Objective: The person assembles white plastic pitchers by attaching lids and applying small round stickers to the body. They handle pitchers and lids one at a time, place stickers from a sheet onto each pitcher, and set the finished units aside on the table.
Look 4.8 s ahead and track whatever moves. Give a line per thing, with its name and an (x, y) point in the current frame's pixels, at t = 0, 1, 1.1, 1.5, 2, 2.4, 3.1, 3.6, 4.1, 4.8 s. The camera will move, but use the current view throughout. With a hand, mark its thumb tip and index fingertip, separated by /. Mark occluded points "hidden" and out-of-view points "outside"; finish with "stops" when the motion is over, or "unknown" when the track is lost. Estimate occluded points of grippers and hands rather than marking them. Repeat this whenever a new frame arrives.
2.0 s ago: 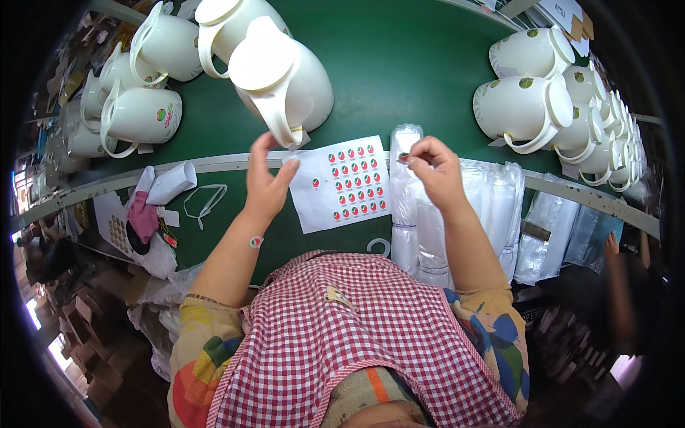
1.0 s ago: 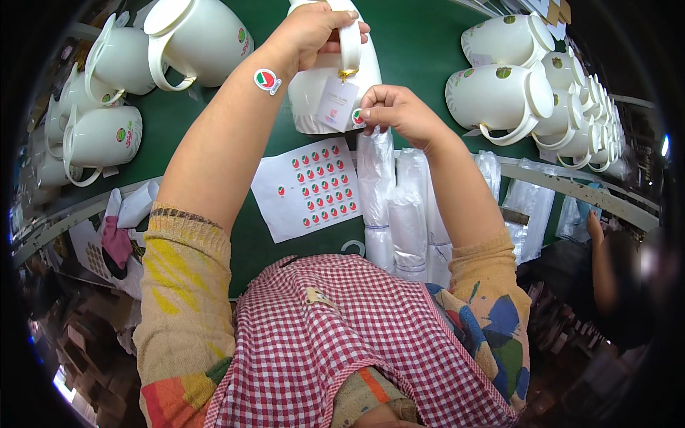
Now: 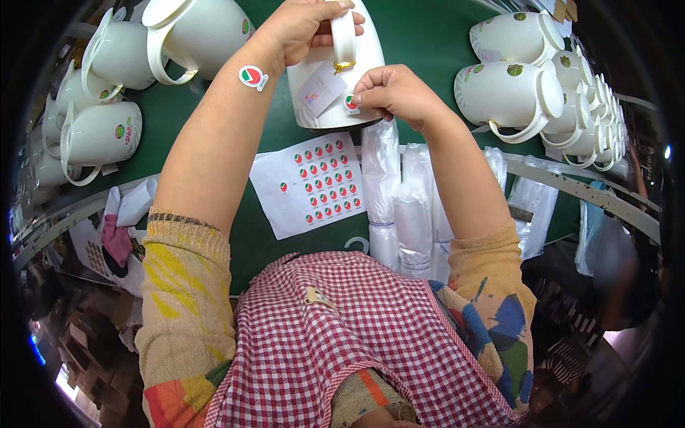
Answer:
white plastic pitcher: (336, 66) (340, 68) (349, 64) (448, 20) (461, 36) stops
white plastic pitcher: (201, 35) (201, 35) (201, 35) (201, 35) (201, 35) (201, 35) (201, 35) (277, 70) (304, 74) (310, 81)
round red and green sticker: (253, 77) (250, 85) (260, 83) (412, 83) (357, 125) (326, 147) (341, 154) (347, 157) (294, 181) (325, 120)
left hand: (343, 4)/(348, 6) (344, 10)/(351, 13) (375, 19)/(377, 19) (472, 56)/(465, 52) (421, 69)/(416, 63) (378, 70)/(374, 64) (171, 68)/(172, 66) (243, 14)/(252, 8) (292, 15)/(296, 19) (310, 31)/(321, 27)
right hand: (355, 100)/(359, 100) (364, 119)/(388, 101) (389, 125)/(406, 115) (437, 174)/(439, 173) (401, 143)/(401, 125) (337, 149)/(337, 142) (350, 159)/(353, 155) (354, 162)/(353, 157) (300, 179)/(302, 176) (329, 115)/(333, 117)

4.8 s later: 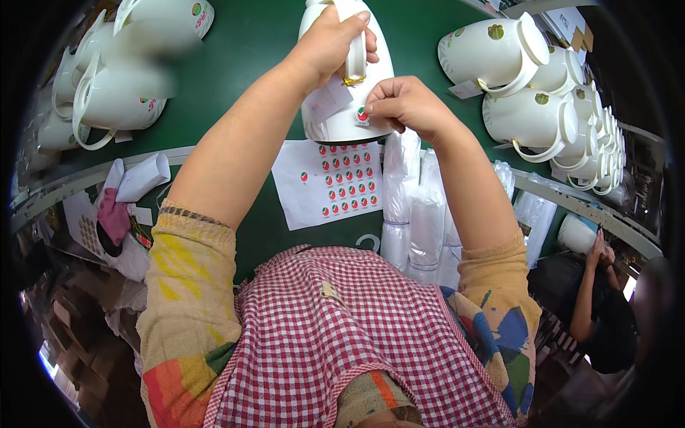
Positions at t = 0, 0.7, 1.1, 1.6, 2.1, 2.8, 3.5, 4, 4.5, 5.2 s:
white plastic pitcher: (346, 75) (345, 75) (346, 74) (349, 76) outside (460, 4) stops
round red and green sticker: (363, 114) (356, 104) (355, 102) (355, 103) hidden hidden hidden hidden hidden hidden
sheet of red and green stickers: (329, 184) (329, 184) (329, 184) (329, 184) (329, 184) (329, 184) (337, 172) (318, 179) (284, 210) (284, 210)
left hand: (355, 27)/(364, 25) (354, 24)/(359, 19) (356, 23)/(360, 16) (360, 23)/(364, 21) (443, 15)/outside (322, 83)/(322, 59) (313, 203)/(302, 188) (296, 203)/(290, 191) (122, 193)/(114, 184) (225, 355)/(220, 354)
right hand: (367, 110)/(371, 113) (362, 100)/(362, 99) (363, 99)/(364, 98) (353, 121)/(397, 59) (416, 181)/(417, 160) (384, 212)/(383, 190) (351, 225)/(352, 203) (346, 230)/(346, 211) (346, 222)/(344, 203) (250, 262)/(237, 252)

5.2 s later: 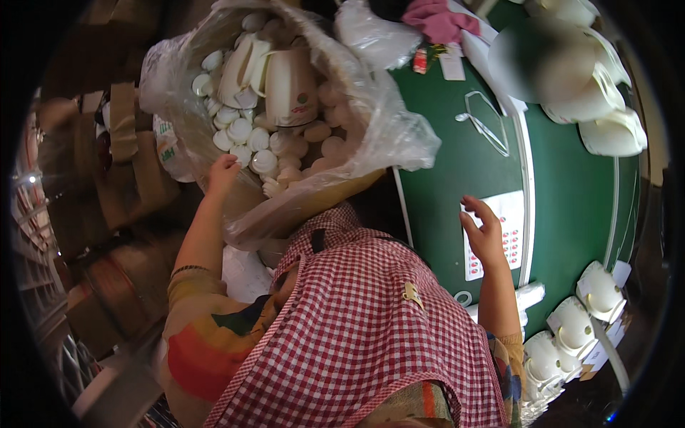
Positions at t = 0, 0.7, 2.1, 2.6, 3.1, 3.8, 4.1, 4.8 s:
white plastic pitcher: (291, 88) (291, 88) (476, 155) (589, 165) (580, 179) stops
white plastic pitcher: (244, 71) (244, 71) hidden (615, 219) (608, 222) (601, 228) stops
round white lid: hidden hidden (245, 133) (281, 147) (260, 138) (254, 150) (251, 148) (260, 149)
round white lid: hidden hidden (233, 172) (260, 187) (253, 178) (258, 184) (253, 181) (263, 184)
left hand: (239, 166)/(235, 158) (296, 170)/(294, 141) (239, 144)/(233, 124) (270, 163)/(265, 130) (255, 151)/(249, 133) (249, 158)/(250, 150) (246, 157)/(249, 148) (255, 159)/(256, 148)
right hand: (462, 216)/(464, 200) (303, 104)/(308, 99) (552, 204)/(566, 181) (596, 202)/(602, 199) (583, 225)/(598, 232) (354, 122)/(344, 107) (340, 123)/(321, 105) (344, 147)/(329, 139)

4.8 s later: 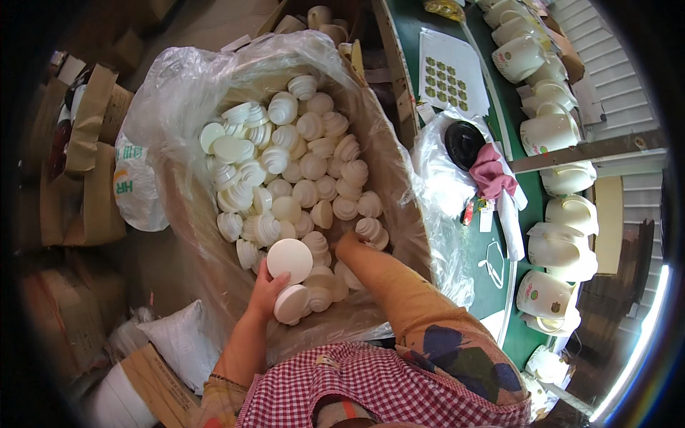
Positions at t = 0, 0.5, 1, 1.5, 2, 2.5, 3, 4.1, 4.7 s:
round white lid: (289, 261) (286, 258) (288, 253) (332, 282) (310, 245) (421, 257) (570, 319) hidden hidden
round white lid: (292, 304) (293, 302) (296, 296) (327, 316) (317, 290) (385, 320) (531, 323) hidden (585, 265)
round white lid: hidden hidden (342, 274) (352, 291) (344, 260) (437, 284) (581, 334) hidden hidden
left hand: (286, 274)/(280, 255) (281, 269)/(276, 252) (285, 265)/(282, 251) (329, 285)/(328, 284) (304, 262)/(319, 264) (392, 274)/(403, 261) (562, 321)/(559, 313) (299, 212)/(289, 205) (358, 237)/(344, 221)
right hand: (345, 253)/(328, 240) (343, 262)/(325, 248) (350, 283)/(338, 265) (354, 289)/(352, 278) (350, 252)/(341, 242) (433, 299)/(437, 254) (574, 329)/(581, 333) (575, 240)/(588, 233) (564, 292)/(569, 279)

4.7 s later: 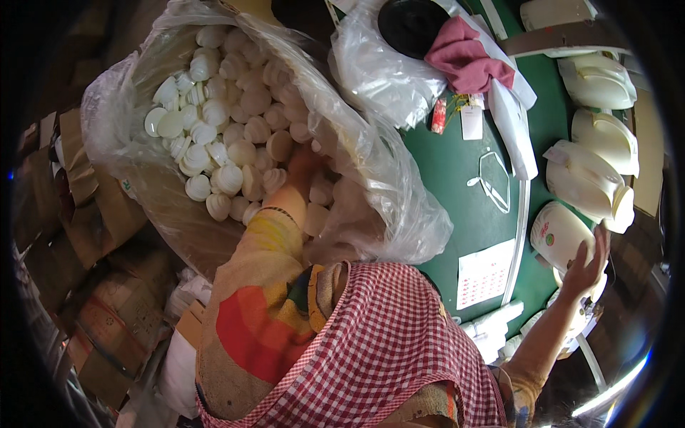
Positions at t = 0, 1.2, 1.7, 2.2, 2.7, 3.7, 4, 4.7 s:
white plastic pitcher: (579, 265) (579, 265) (579, 265) (579, 265) (580, 269) (553, 309) stops
round white lid: hidden (603, 295) (603, 295) (603, 295) (595, 305) (566, 343) stops
round white lid: hidden (562, 295) (649, 176) (640, 167) (640, 167) hidden hidden hidden
round white lid: hidden (515, 311) (635, 232) (630, 221) (630, 221) hidden hidden hidden
left hand: (333, 157)/(318, 141) (548, 321)/(579, 281) (643, 168)/(659, 174) (648, 178)/(658, 189) (570, 295)/(589, 276) (545, 326)/(550, 313) stops
right hand: (587, 242)/(596, 227) (528, 340)/(538, 300) (645, 239)/(643, 229) (627, 268)/(632, 260) (582, 295)/(600, 285) (544, 340)/(567, 327) (550, 333)/(567, 322) (565, 339)/(568, 331)

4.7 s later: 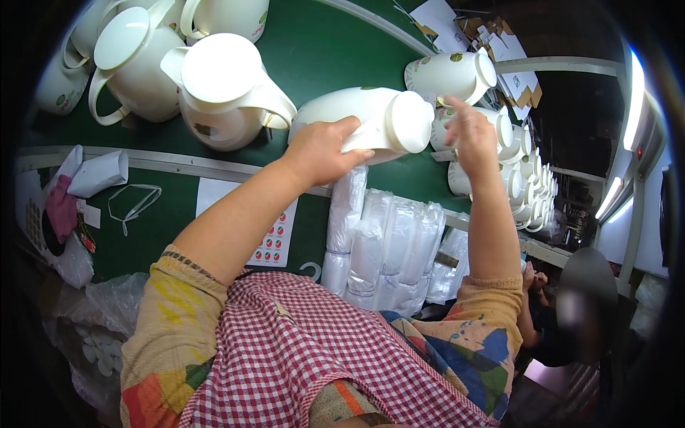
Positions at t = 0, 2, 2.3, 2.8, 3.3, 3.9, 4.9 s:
white plastic pitcher: (227, 94) (227, 94) (227, 94) (227, 94) (254, 112) (280, 136) (284, 136)
white plastic pitcher: (359, 125) (375, 135) (363, 75) (344, 47) stops
round white lid: (222, 67) (222, 67) (222, 67) (222, 67) (269, 93) (325, 130) (318, 117)
round white lid: (412, 122) (416, 134) (394, 56) (379, 19) stops
left hand: (366, 152)/(354, 132) (372, 159)/(364, 148) (370, 88)/(364, 88) (313, 167)/(315, 138) (282, 156)/(294, 157) (298, 162)/(301, 160) (291, 137)/(290, 154)
right hand: (444, 115)/(441, 99) (419, 141)/(432, 126) (343, 192)/(353, 172) (345, 112)/(344, 102) (302, 148)/(321, 105) (335, 162)/(319, 93) (364, 149)/(306, 127)

